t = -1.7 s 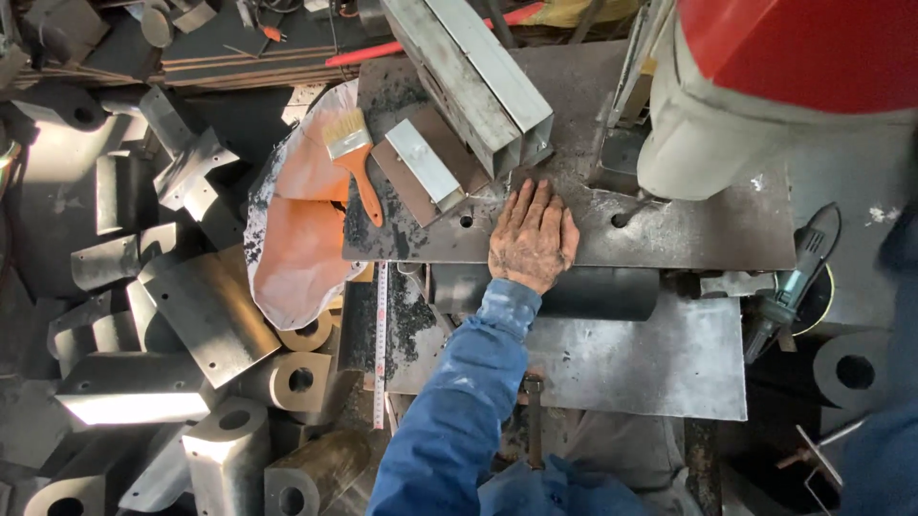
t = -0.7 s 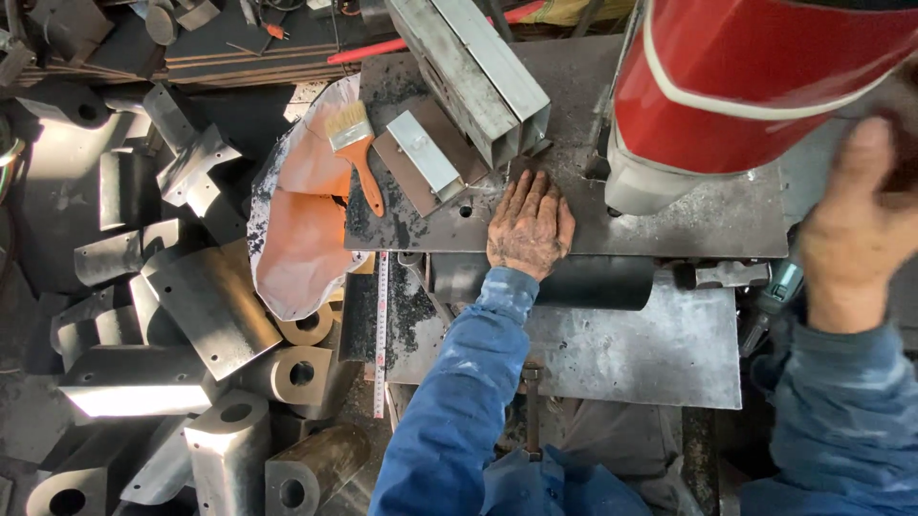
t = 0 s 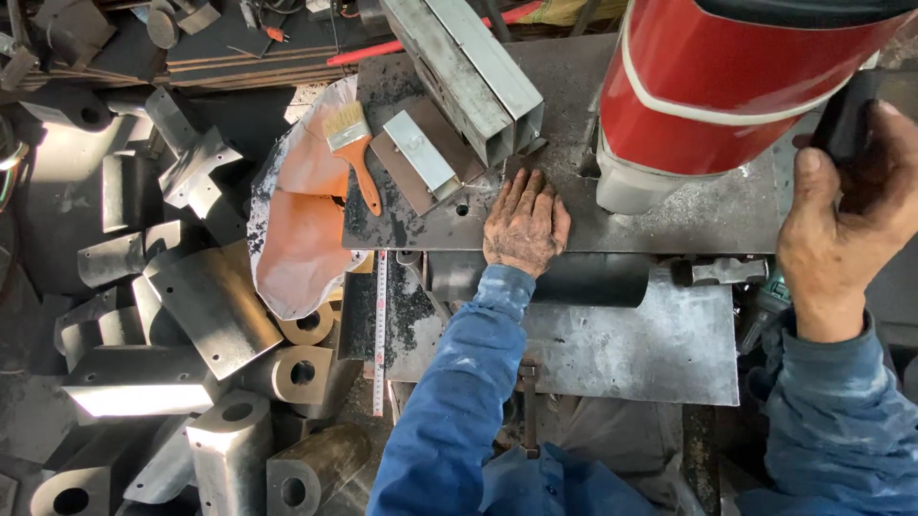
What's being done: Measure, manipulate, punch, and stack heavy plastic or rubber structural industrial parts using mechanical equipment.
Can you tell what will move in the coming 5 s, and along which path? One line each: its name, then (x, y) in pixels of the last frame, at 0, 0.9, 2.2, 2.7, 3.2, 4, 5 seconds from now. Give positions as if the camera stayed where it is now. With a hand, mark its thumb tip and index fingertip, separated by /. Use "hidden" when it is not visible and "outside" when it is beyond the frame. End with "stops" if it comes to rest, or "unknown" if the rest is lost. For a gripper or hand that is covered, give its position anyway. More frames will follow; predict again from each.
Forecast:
drill press feed lever with black grips: (849, 122) hidden hidden (841, 122) (858, 99) (906, 33) (829, 125)
left hand: (556, 197)/(549, 185) (556, 197)/(547, 184) (554, 192)/(546, 180) (554, 186)/(547, 177) (556, 190)/(549, 175) (757, 191)/(754, 125) outside
right hand: (808, 172)/(870, 129) (797, 68)/(829, 32) unknown

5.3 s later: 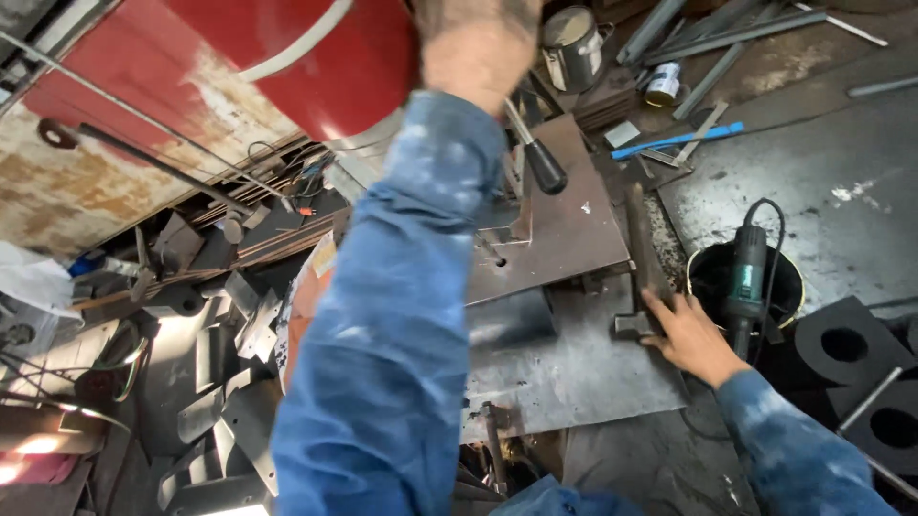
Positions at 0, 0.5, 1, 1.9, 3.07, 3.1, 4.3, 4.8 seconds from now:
black D-shaped rubber block: (499, 321) (499, 321) (499, 321) (499, 321) (499, 321) (499, 321) (563, 320) (584, 343)
sledge hammer with wooden handle: (638, 322) (824, 333) (859, 62) hidden hidden hidden hidden hidden
drill press feed lever with black grips: (544, 165) hidden hidden (556, 149) (556, 149) (556, 149) hidden hidden
right hand: (646, 343)/(650, 285) (843, 352)/(844, 334) outside/(813, 57) outside (554, 151)/(548, 112) (551, 152)/(545, 115) (625, 330)/(624, 321) unknown

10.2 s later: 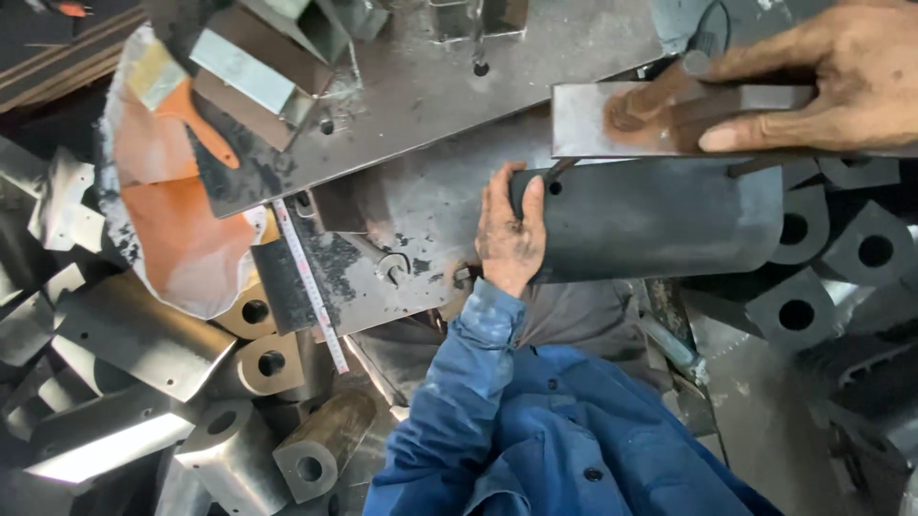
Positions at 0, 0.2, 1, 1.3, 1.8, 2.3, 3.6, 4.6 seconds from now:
black D-shaped rubber block: (648, 222) (651, 227) (656, 235) (658, 240) (689, 275) (648, 286) (648, 258) (678, 268)
rusty metal gauge plate with two pins: (681, 120) (689, 134) (680, 167) (669, 179) (762, 217) (725, 222) (706, 332) (734, 343)
left hand: (536, 184)/(516, 164) (540, 183)/(520, 164) (549, 187)/(525, 165) (541, 191)/(522, 166) (537, 175)/(539, 126) (550, 199)/(522, 168) (551, 296)/(517, 260) (575, 312)/(547, 272)
right hand: (717, 147)/(727, 70) (731, 167)/(726, 80) (710, 193)/(701, 112) (684, 196)/(679, 122) (671, 231)/(652, 139) (622, 251)/(632, 148) (831, 210)/(749, 215) (799, 280)/(794, 249)

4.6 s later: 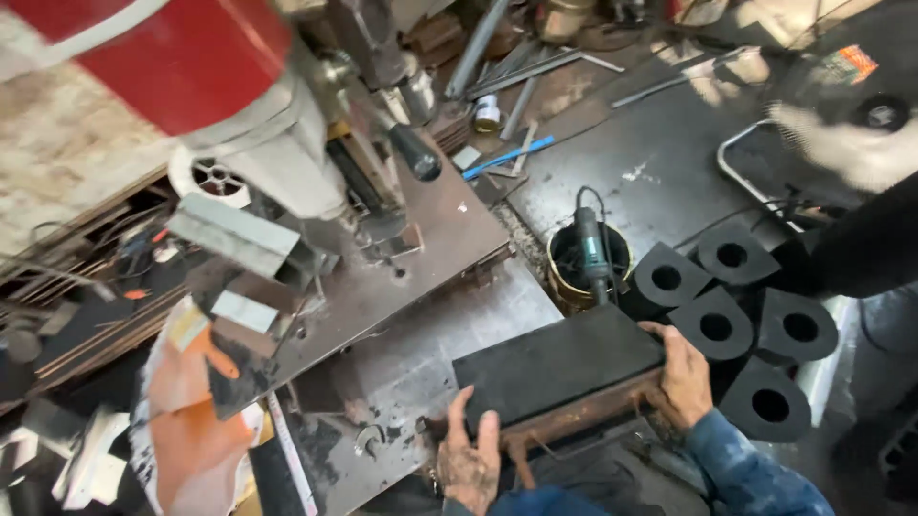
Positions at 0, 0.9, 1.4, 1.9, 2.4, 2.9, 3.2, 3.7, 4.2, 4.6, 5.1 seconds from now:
black D-shaped rubber block: (559, 365) (568, 393) (554, 357) (546, 365) (507, 365) (506, 342) (516, 367) (523, 363) (523, 376) (512, 368) (489, 395)
rusty metal gauge plate with two pins: (581, 413) (593, 446) (572, 401) (536, 321) (501, 305) (496, 292) (514, 308) (524, 310) (531, 325) (515, 318) (464, 336)
left hand: (486, 421)/(462, 392) (482, 361)/(466, 385) (477, 438)/(455, 406) (437, 361)/(439, 350) (405, 351)/(407, 346) (411, 349)/(414, 342) (416, 350)/(411, 344) (419, 355)/(409, 341) (424, 347)/(416, 334) (422, 347)/(404, 336) (504, 379)/(487, 352)
right hand: (657, 353)/(643, 329) (684, 352)/(648, 354) (630, 356)/(654, 290) (620, 288)/(614, 290) (585, 309)/(587, 305) (583, 298)/(585, 290) (598, 317)/(604, 321) (605, 330)/(612, 332) (614, 336)/(614, 344) (597, 336)/(607, 316) (460, 334)/(476, 325)

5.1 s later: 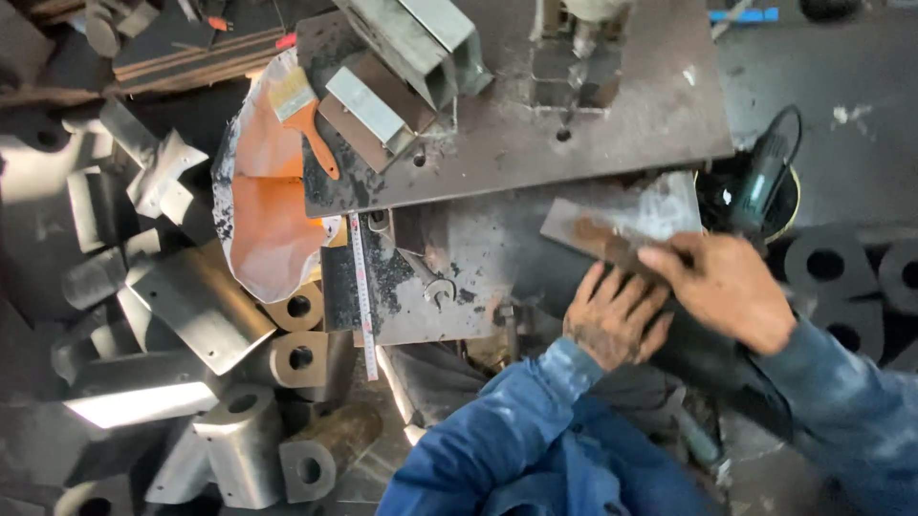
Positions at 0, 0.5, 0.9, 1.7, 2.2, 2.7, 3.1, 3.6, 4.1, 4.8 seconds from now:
black D-shaped rubber block: (645, 327) (619, 310) (629, 319) (683, 286) (688, 273) (732, 277) (752, 275) (706, 273) (717, 275) (687, 270)
rusty metal gauge plate with two pins: (645, 255) (637, 268) (713, 315) (720, 344) (728, 321) (746, 327) (781, 364) outside outside (858, 373)
left hand: (666, 317)/(664, 283) (633, 326)/(628, 289) (595, 345)/(594, 329) (612, 320)/(573, 272) (749, 336)/(768, 275) (773, 309)/(809, 259) (774, 311)/(816, 260) (756, 289)/(798, 249) (659, 313)/(636, 271) (617, 322)/(545, 284)
right hand: (649, 252)/(661, 247) (650, 290)/(651, 299) (738, 294)/(716, 308) (787, 361)/(743, 370) (748, 341)/(713, 348) (767, 337)/(745, 366) (799, 386)/(777, 417) outside outside (809, 368)/(823, 373)

